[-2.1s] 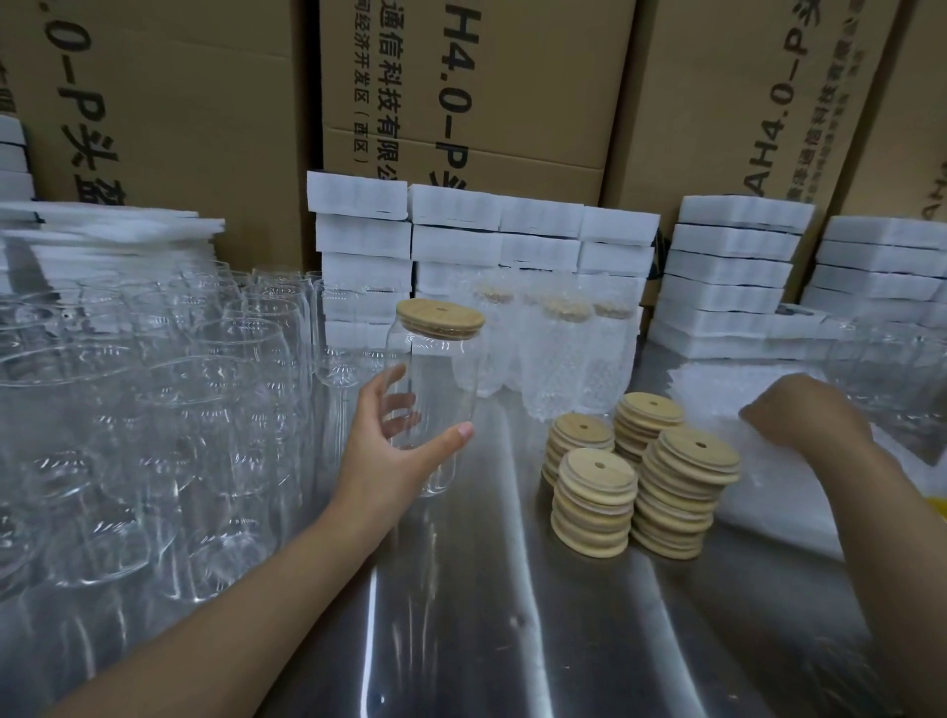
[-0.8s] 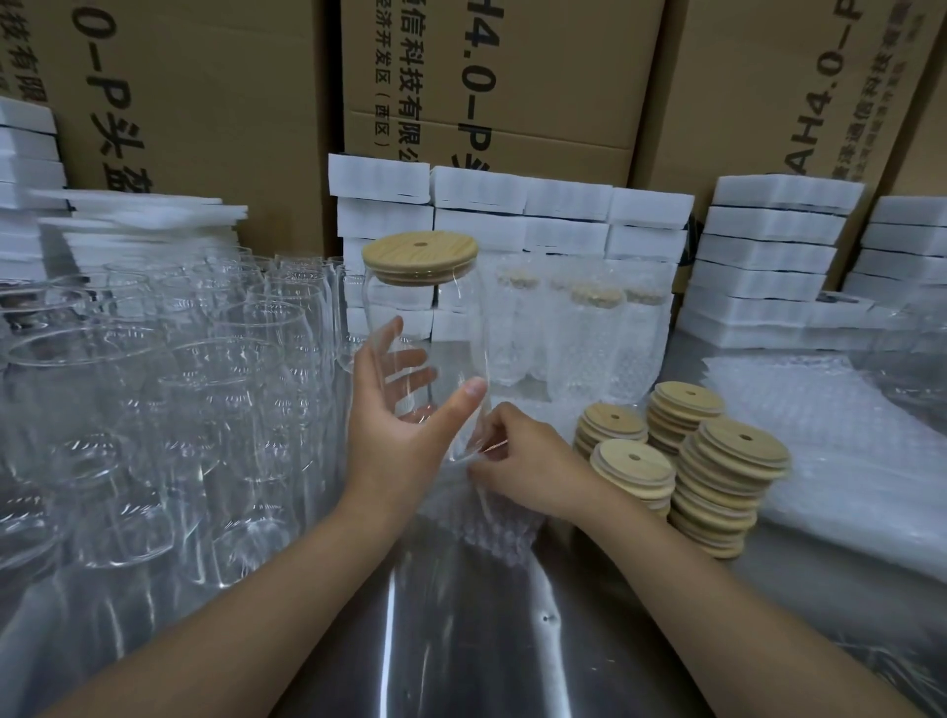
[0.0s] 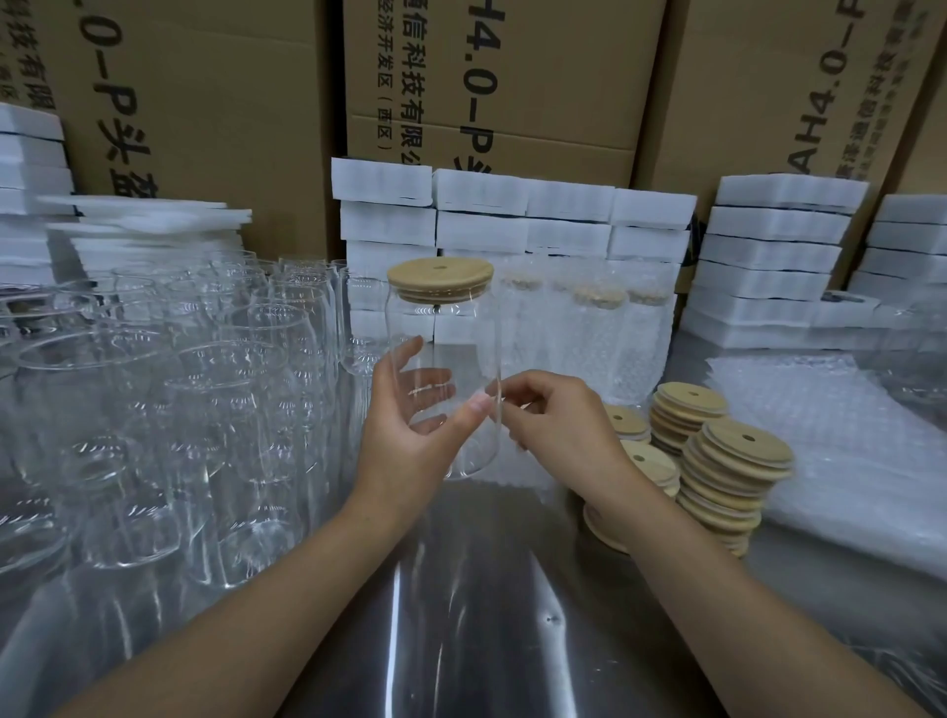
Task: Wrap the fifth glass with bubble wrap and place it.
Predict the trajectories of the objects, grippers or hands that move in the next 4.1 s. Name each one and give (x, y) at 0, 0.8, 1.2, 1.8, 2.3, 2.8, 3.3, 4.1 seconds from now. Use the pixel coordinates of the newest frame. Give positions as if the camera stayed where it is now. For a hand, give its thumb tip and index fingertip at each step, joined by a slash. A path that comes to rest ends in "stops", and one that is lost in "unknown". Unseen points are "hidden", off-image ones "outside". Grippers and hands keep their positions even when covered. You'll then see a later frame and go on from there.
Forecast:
clear glass with wooden lid: (442, 367) (498, 363) (534, 344) (529, 348) (489, 367) (425, 374) (506, 387) (458, 378)
bubble wrap bag: (500, 437) (486, 422) (488, 410) (499, 422) (490, 429) (469, 430) (490, 409) (462, 373)
left hand: (484, 401)/(425, 333) (501, 430)/(456, 335) (444, 381)/(450, 396) (487, 401)/(444, 327) (525, 454)/(453, 355) (473, 388)/(398, 329) (517, 438)/(426, 322) (502, 411)/(425, 331)
right hand: (495, 399)/(485, 390) (458, 405)/(507, 353) (491, 366)/(552, 328) (483, 381)/(546, 334) (453, 403)/(505, 342) (443, 434)/(467, 357) (460, 412)/(515, 348) (396, 420)/(490, 277)

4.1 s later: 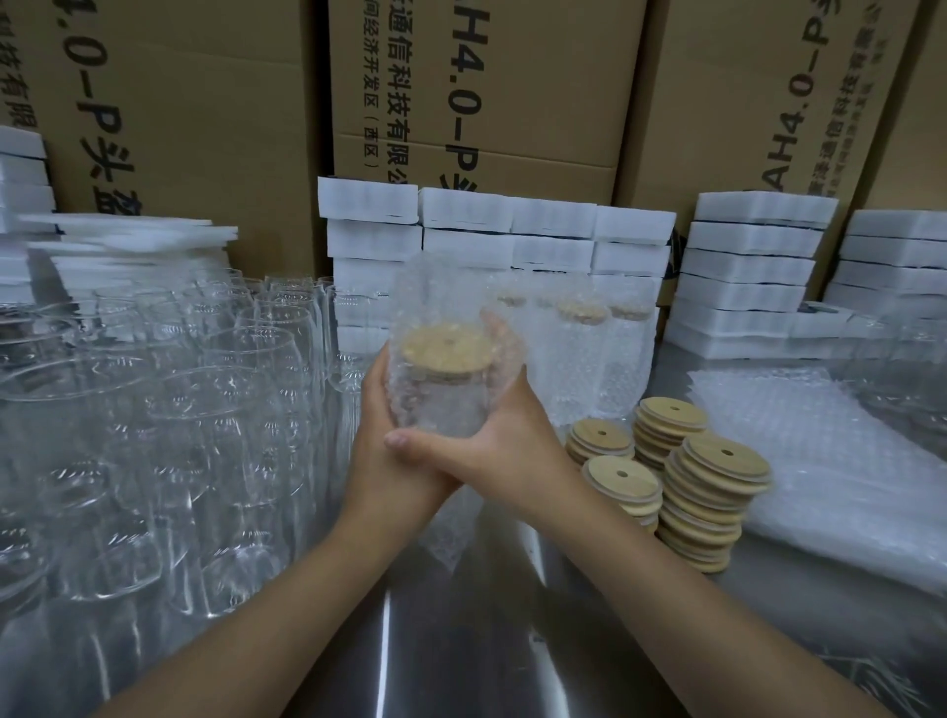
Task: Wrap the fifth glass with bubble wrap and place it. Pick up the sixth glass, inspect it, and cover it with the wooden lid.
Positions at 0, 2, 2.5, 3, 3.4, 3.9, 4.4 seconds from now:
clear glass with wooden lid: (444, 397) (523, 360) stops
bubble wrap bag: (448, 392) (524, 352) stops
clear drinking glass: hidden hidden hidden hidden (468, 386) (453, 414) (460, 428)

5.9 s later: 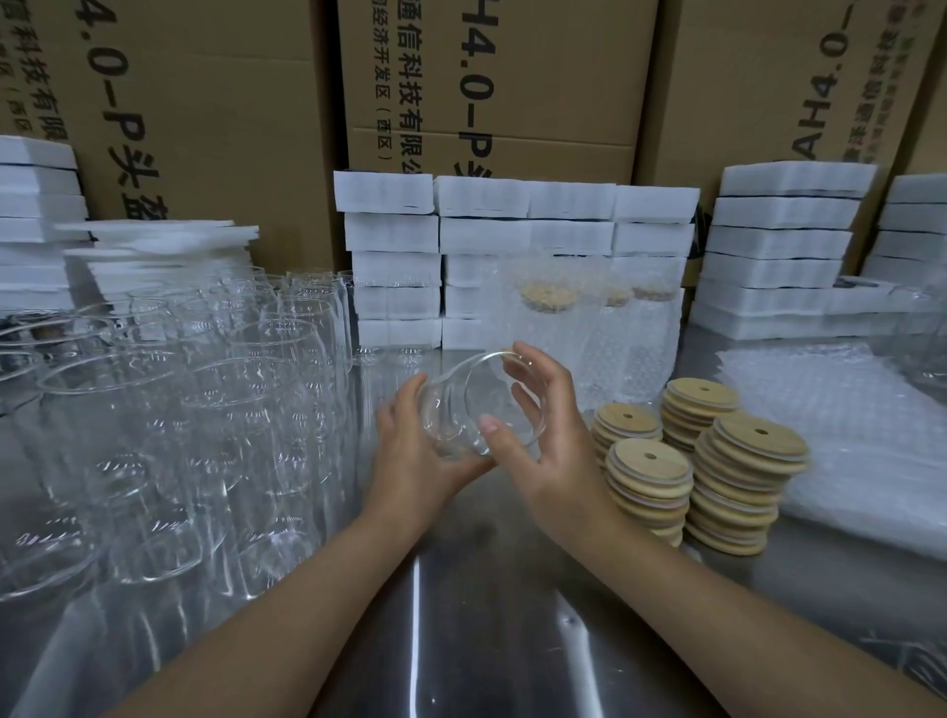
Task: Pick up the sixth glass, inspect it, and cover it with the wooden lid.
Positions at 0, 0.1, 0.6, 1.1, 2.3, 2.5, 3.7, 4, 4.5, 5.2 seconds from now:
clear drinking glass: (482, 404) (489, 400) (482, 406) (463, 408) (496, 413) (495, 413) (512, 411) (512, 414) (521, 412) (521, 416)
left hand: (505, 453)/(432, 367) (517, 461)/(446, 365) (516, 414)/(492, 428) (458, 374)/(487, 416) (453, 379)/(523, 424) (455, 384)/(526, 429) (493, 399)/(523, 395) (526, 406)/(500, 392) (526, 415)/(487, 381) (479, 397)/(505, 382)
right hand: (480, 417)/(504, 346) (499, 397)/(517, 336) (530, 385)/(523, 344) (488, 404)/(484, 370) (478, 410)/(502, 361) (503, 389)/(502, 359) (522, 369)/(539, 338) (510, 371)/(533, 337) (520, 371)/(556, 324) (518, 378)/(549, 335)

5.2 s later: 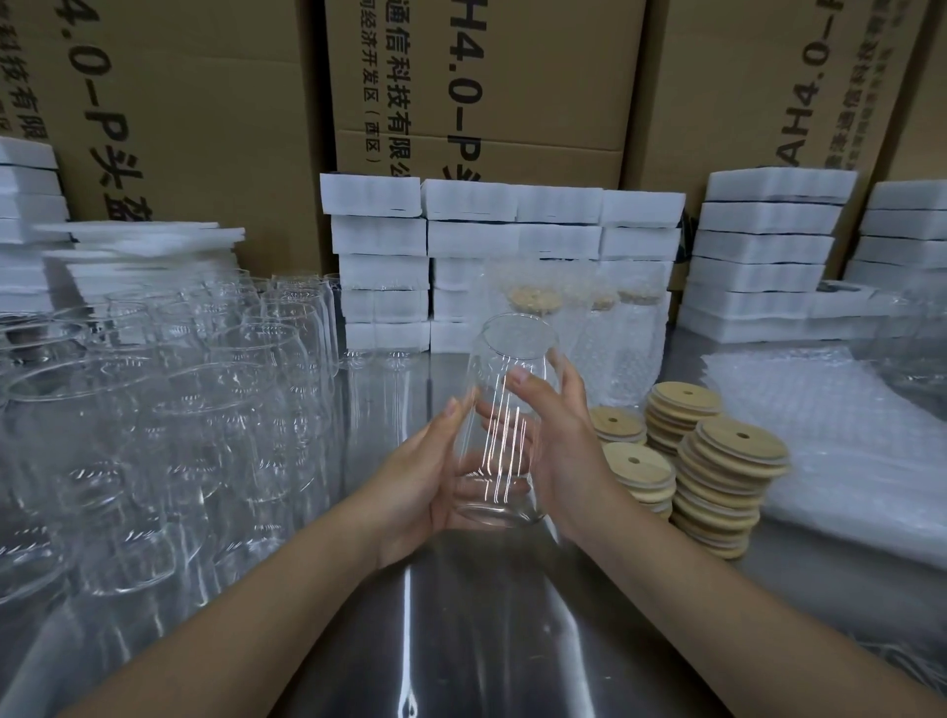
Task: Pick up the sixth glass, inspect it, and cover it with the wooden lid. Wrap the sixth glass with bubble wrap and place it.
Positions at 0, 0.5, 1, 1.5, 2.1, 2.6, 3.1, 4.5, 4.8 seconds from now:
clear drinking glass: (505, 420) (485, 429) (453, 415) (460, 417) (503, 430) (501, 432) (499, 438) (402, 362) (401, 367)
round wooden lid: (638, 465) (638, 465) (625, 453) (576, 375) (545, 331) (518, 353) (512, 354) (381, 279) (382, 284)
bubble wrap bag: hidden hidden hidden hidden (825, 432) (825, 432) (825, 432) (496, 455) (496, 454)
left hand: (461, 402)/(489, 386) (521, 473)/(474, 387) (500, 457)/(429, 373) (511, 461)/(429, 366) (543, 509)/(481, 375) (542, 508)/(477, 377) (538, 501)/(469, 376) (476, 407)/(365, 323) (478, 406)/(368, 328)
right hand: (499, 382)/(533, 339) (491, 375)/(510, 317) (574, 465)/(608, 427) (539, 356)/(558, 297) (536, 345)/(568, 356) (513, 363)/(498, 328) (527, 340)/(495, 326) (440, 448)/(472, 429) (438, 484)/(461, 487)

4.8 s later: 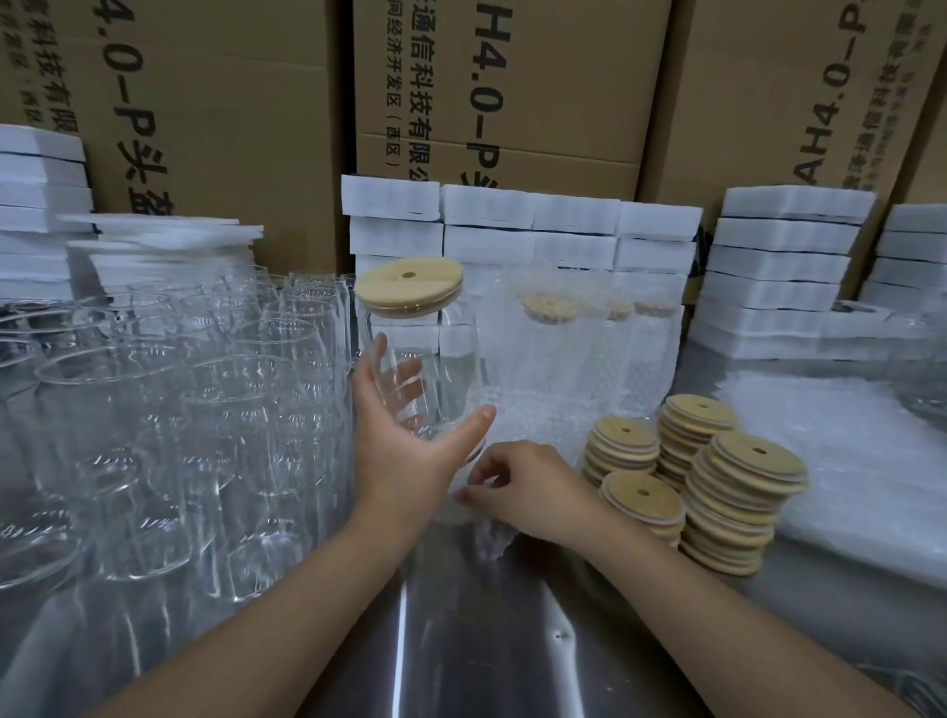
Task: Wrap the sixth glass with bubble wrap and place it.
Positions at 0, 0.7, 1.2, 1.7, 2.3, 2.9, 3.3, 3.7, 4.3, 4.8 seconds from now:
clear drinking glass: (420, 367) (439, 386) (472, 396) (514, 385) (530, 381) (528, 382) (506, 382) (476, 402) (466, 425) (512, 399)
round wooden lid: (408, 284) (434, 305) (483, 326) (567, 325) (578, 322) (600, 308) (538, 293) (465, 324) (466, 351) (534, 321)
bubble wrap bag: (511, 459) (492, 455) (495, 449) (497, 430) (501, 427) (501, 427) (501, 443) (493, 449) (474, 441) (519, 387)
left hand: (495, 409)/(388, 327) (511, 428)/(411, 346) (532, 460)/(443, 353) (523, 460)/(463, 345) (434, 413)/(450, 381) (527, 481)/(455, 354) (541, 477)/(464, 367) (520, 453)/(456, 363) (465, 398)/(425, 337) (537, 492)/(484, 381)
right hand: (450, 486)/(472, 490) (499, 414)/(493, 429) (508, 371)/(491, 397) (475, 406)/(542, 372) (486, 395)/(559, 369) (517, 383)/(561, 346) (503, 383)/(541, 320) (480, 421)/(506, 345) (439, 483)/(482, 371) (488, 409)/(525, 354)

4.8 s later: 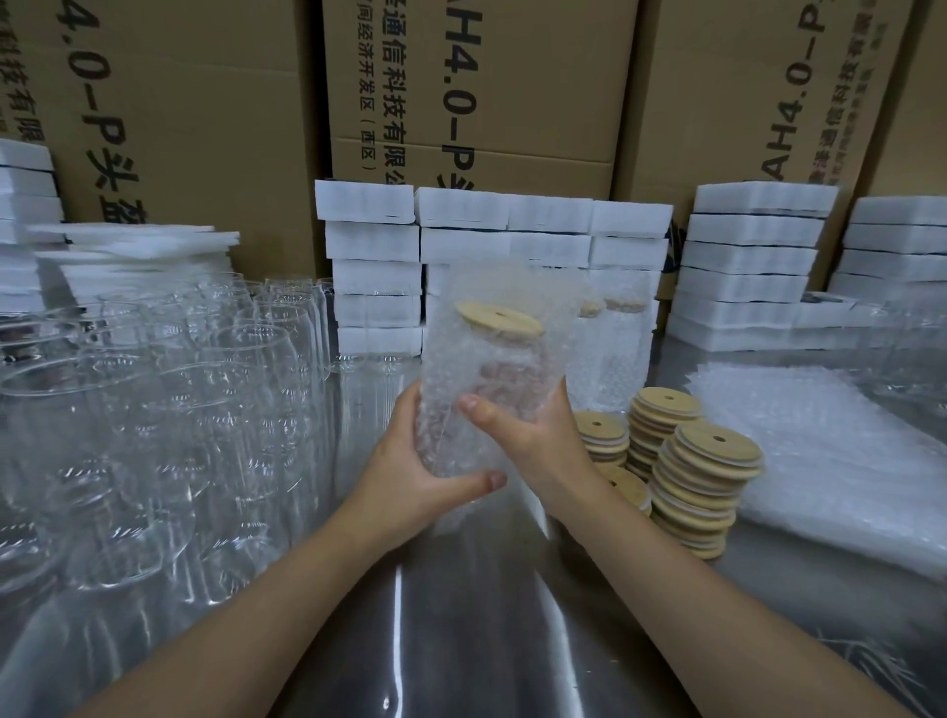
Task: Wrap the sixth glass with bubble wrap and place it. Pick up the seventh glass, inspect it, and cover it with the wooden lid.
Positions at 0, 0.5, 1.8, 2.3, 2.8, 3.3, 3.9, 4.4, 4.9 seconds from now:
clear drinking glass: (481, 397) (438, 374) (437, 347) stops
round wooden lid: (499, 320) (447, 338) (440, 295) stops
bubble wrap bag: (485, 385) (439, 363) (438, 336) stops
clear drinking glass: (222, 486) (222, 486) (222, 486) (222, 486) (309, 456) (455, 386) (444, 402) (431, 407) (450, 421)
left hand: (505, 486)/(455, 380) (489, 439)/(435, 356) (490, 486)/(475, 433) (482, 485)/(472, 445) (491, 491)/(467, 441) (450, 451)/(383, 390) (457, 447)/(399, 359) (465, 432)/(413, 372) (467, 454)/(412, 368)
right hand: (458, 407)/(495, 352) (394, 421)/(433, 274) (455, 361)/(458, 307) (289, 333)/(274, 326) (333, 447)/(381, 424) (435, 391)/(488, 373) (395, 433)/(472, 331) (397, 448)/(445, 348) (390, 431)/(464, 376)

